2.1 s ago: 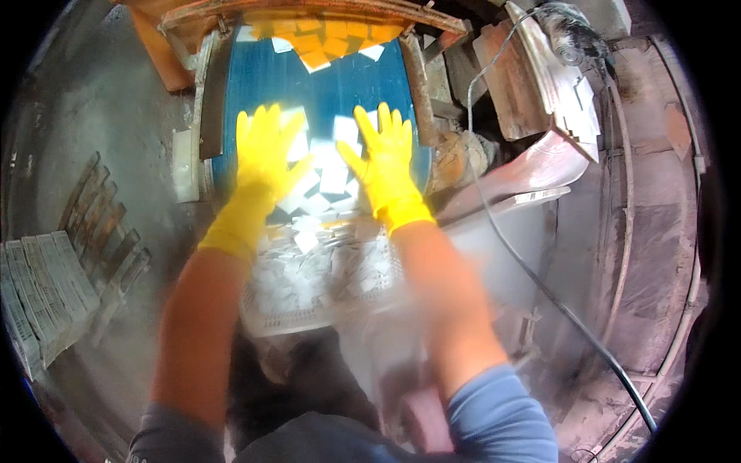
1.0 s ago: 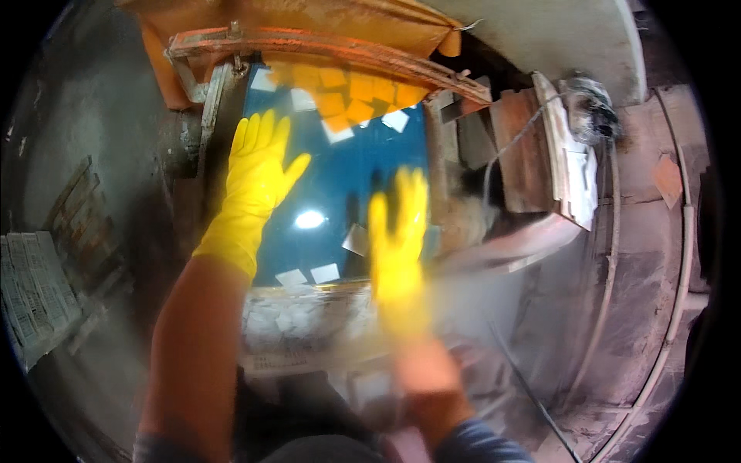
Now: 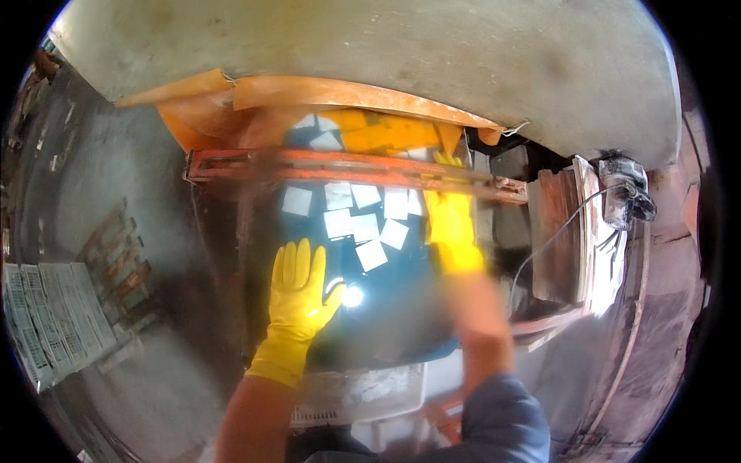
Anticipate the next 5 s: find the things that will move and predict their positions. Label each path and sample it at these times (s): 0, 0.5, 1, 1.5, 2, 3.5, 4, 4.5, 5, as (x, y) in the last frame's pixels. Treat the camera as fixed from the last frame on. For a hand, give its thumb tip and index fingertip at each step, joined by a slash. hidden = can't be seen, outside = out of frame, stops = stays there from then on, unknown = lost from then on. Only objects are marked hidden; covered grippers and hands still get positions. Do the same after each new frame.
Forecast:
yellow plastic sheet: (354, 365) (354, 365) (354, 365) (354, 365) (354, 365) (349, 319) (359, 345) (416, 417) (413, 350)
bunch of small white tiles: (361, 211) (354, 209) (342, 204) (355, 211) (353, 290) hidden hidden hidden hidden
left hand: (340, 286)/(321, 249) (311, 204)/(300, 169) (314, 161)/(304, 125) (334, 176)/(322, 135) (330, 254)/(322, 216) (301, 309)/(289, 301) (294, 319)/(288, 309) (307, 313)/(299, 294) (305, 285)/(297, 266)
right hand: (415, 172)/(427, 153) (377, 165)/(396, 142) (372, 155)/(385, 124) (376, 176)/(388, 145) (365, 256)/(382, 225) (395, 302)/(405, 289) (412, 316)/(413, 303) (483, 310)/(491, 293) (482, 282)/(492, 265)

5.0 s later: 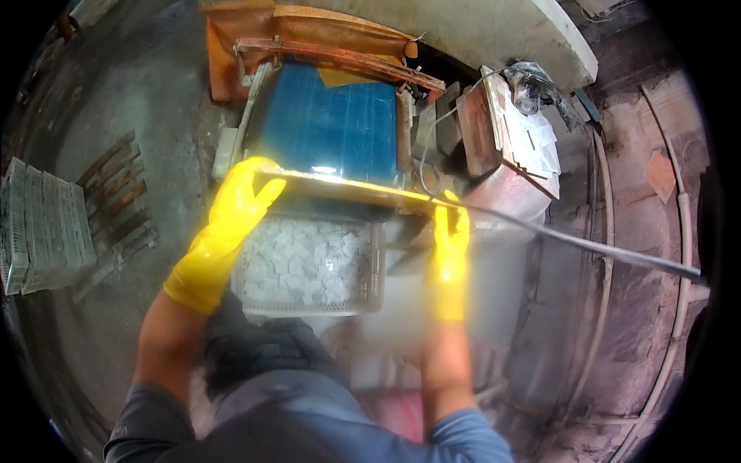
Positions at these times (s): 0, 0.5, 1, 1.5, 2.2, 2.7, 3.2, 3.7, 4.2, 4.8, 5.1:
white perforated plastic basket: (308, 262) (308, 262) (308, 262) (308, 262) (308, 262) (308, 262) (308, 262) (306, 265) (307, 273) (295, 280) (239, 291)
yellow plastic sheet: (357, 186) (349, 215) (352, 234) (334, 275) (428, 448) outside outside hidden hidden hidden hidden
left hand: (276, 183)/(272, 165) (263, 228)/(266, 212) (289, 227)/(291, 212) (313, 292)/(314, 287) (168, 223)/(168, 217) (166, 300)/(161, 297) (227, 328)/(222, 321) (214, 349)/(205, 346) (243, 347)/(231, 343) (245, 302)/(235, 297) (227, 320)/(219, 317)
right hand: (437, 206)/(447, 193) (432, 244)/(438, 229) (414, 251)/(415, 235) (350, 318)/(380, 299) (425, 432)/(426, 428) (395, 408)/(390, 407) (392, 325)/(398, 319) (395, 294)/(398, 295) (418, 286)/(419, 291) (419, 315)/(419, 320) (405, 298)/(407, 307)

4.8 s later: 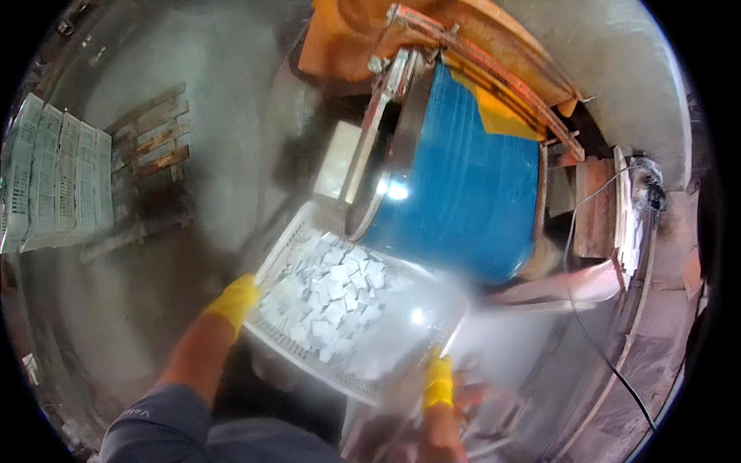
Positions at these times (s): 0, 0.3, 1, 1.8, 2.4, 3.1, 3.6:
white perforated plastic basket: (353, 307) (300, 321) (92, 403) hidden hidden hidden hidden
left hand: (261, 290)/(252, 281) (240, 306)/(231, 300) (149, 340)/(148, 333) unknown
right hand: (433, 345)/(431, 349) (429, 328)/(426, 336) (422, 371)/(422, 376) unknown

